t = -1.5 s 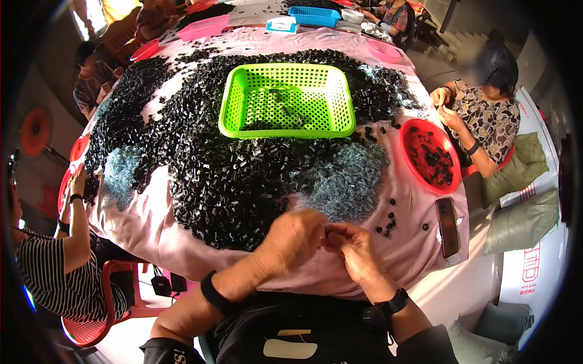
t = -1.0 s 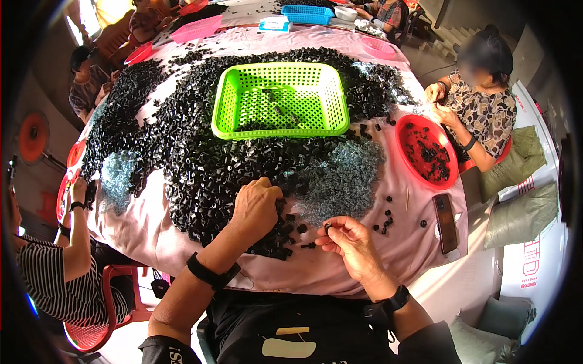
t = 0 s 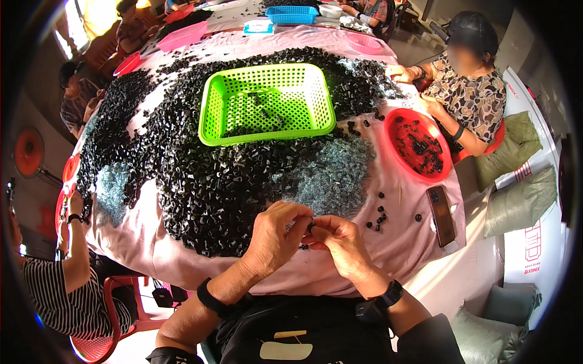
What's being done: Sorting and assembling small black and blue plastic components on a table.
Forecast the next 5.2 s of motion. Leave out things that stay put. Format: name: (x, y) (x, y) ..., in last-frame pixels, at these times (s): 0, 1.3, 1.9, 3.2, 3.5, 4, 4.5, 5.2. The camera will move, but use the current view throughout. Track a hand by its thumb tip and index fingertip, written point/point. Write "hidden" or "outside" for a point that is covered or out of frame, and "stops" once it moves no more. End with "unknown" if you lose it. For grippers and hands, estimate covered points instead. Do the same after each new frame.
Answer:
left hand: (304, 219)/(308, 213) (302, 219)/(305, 213) (302, 220)/(306, 213) (300, 222)/(306, 213) (298, 223)/(307, 217) (310, 240)/(315, 213) (308, 238)/(313, 210) (308, 235)/(313, 212)

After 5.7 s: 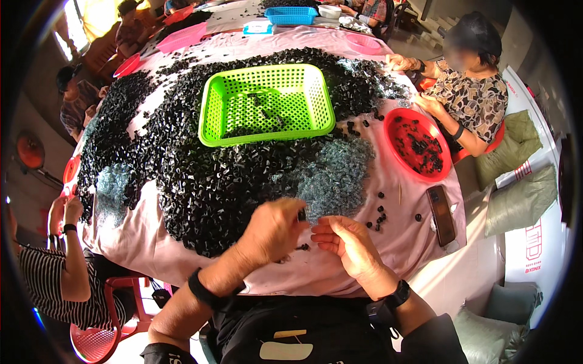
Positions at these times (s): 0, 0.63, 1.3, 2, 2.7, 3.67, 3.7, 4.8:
left hand: (299, 220)/(302, 200) (270, 213)/(269, 208) (301, 222)/(307, 209) (285, 226)/(286, 223) (303, 225)/(304, 222) (287, 215)/(289, 214) (283, 217)/(287, 216) (275, 224)/(277, 224)
right hand: (332, 218)/(319, 222) (333, 218)/(322, 221) (316, 227)/(315, 218) (321, 228)/(317, 219) (314, 229)/(310, 222) (318, 226)/(313, 218) (319, 225)/(313, 217) (326, 223)/(322, 213)

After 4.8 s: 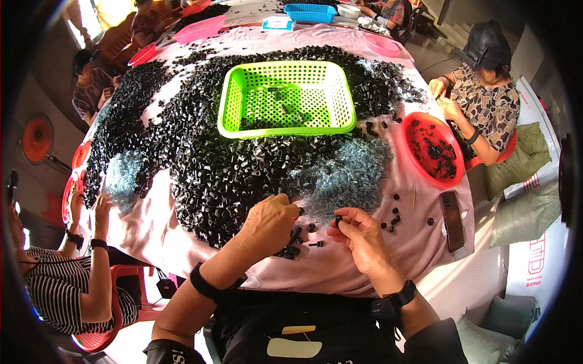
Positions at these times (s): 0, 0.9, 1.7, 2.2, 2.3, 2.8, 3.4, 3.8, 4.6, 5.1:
small black plastic cap: (338, 219) (342, 221) (338, 220) (331, 223) (327, 226) stops
left hand: (289, 220)/(291, 220) (281, 209)/(283, 208) (292, 232)/(295, 230) (303, 237)/(302, 229) (308, 228)/(310, 221) (317, 220)/(321, 216) (321, 219)/(325, 214) (323, 226)/(326, 216) (326, 237)/(325, 213) (323, 241)/(324, 222)
right hand: (341, 222)/(337, 212) (344, 224)/(343, 216) (341, 224)/(337, 213) (334, 227)/(331, 215) (330, 231)/(327, 218) (323, 230)/(321, 215) (327, 225)/(326, 206) stops

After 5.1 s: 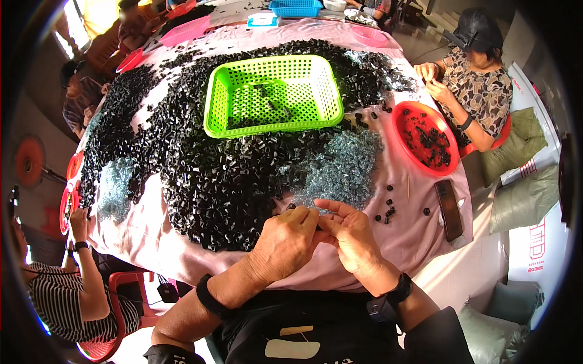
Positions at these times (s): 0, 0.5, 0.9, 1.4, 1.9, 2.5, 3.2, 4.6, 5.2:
left hand: (316, 237)/(317, 218) (312, 221)/(317, 214) (311, 218)/(313, 216) (309, 220)/(311, 216) (315, 235)/(317, 215) (318, 235)/(319, 212) (320, 237)/(321, 209) (307, 213)/(307, 191) (268, 202)/(269, 193)
right hand: (321, 219)/(316, 204) (321, 223)/(318, 203) (319, 225)/(316, 206) (319, 221)/(317, 204) (323, 220)/(318, 204) (325, 217)/(320, 200) (321, 225)/(321, 200) (343, 214)/(336, 205) (337, 216)/(328, 210)

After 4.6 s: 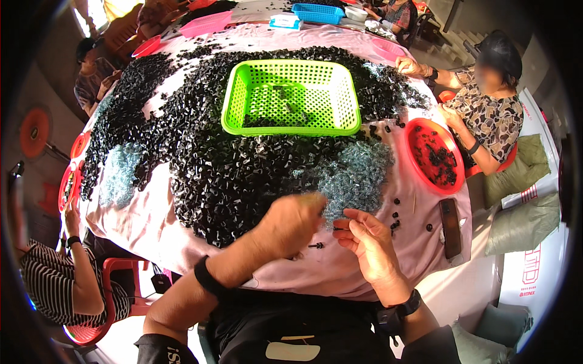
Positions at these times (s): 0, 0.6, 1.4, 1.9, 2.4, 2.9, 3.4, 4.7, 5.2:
left hand: (317, 218)/(320, 196) (278, 202)/(280, 194) (314, 221)/(315, 218) (295, 198)/(296, 197) (302, 205)/(301, 204) (319, 223)/(319, 220) (322, 229)/(326, 223) (287, 196)/(289, 192) (287, 200)/(287, 198)
right hand: (353, 222)/(346, 212) (346, 223)/(338, 216) (332, 229)/(329, 220) (340, 229)/(337, 218) (336, 229)/(333, 217) (328, 230)/(324, 219) (324, 235)/(324, 219) (327, 233)/(326, 220) (331, 228)/(327, 219)

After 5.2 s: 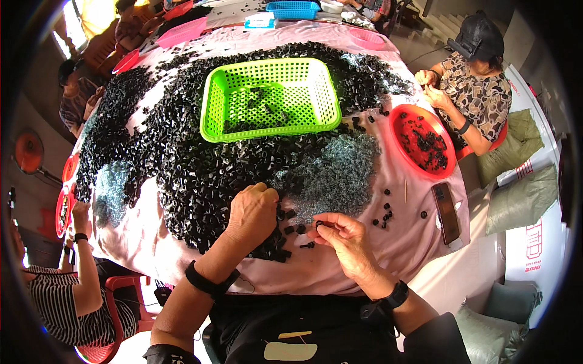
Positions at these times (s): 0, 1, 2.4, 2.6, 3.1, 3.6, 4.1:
left hand: (272, 204)/(273, 202) (294, 215)/(295, 209) (317, 237)/(321, 219) (318, 240)/(320, 218) (313, 237)/(317, 215) (314, 237)/(318, 222) (279, 176)/(283, 165)
right hand: (319, 227)/(314, 218) (316, 229)/(313, 218) (321, 221)/(313, 220) (321, 221)/(312, 221) (317, 226)/(308, 228) (319, 224)/(310, 228) (331, 220)/(322, 221)

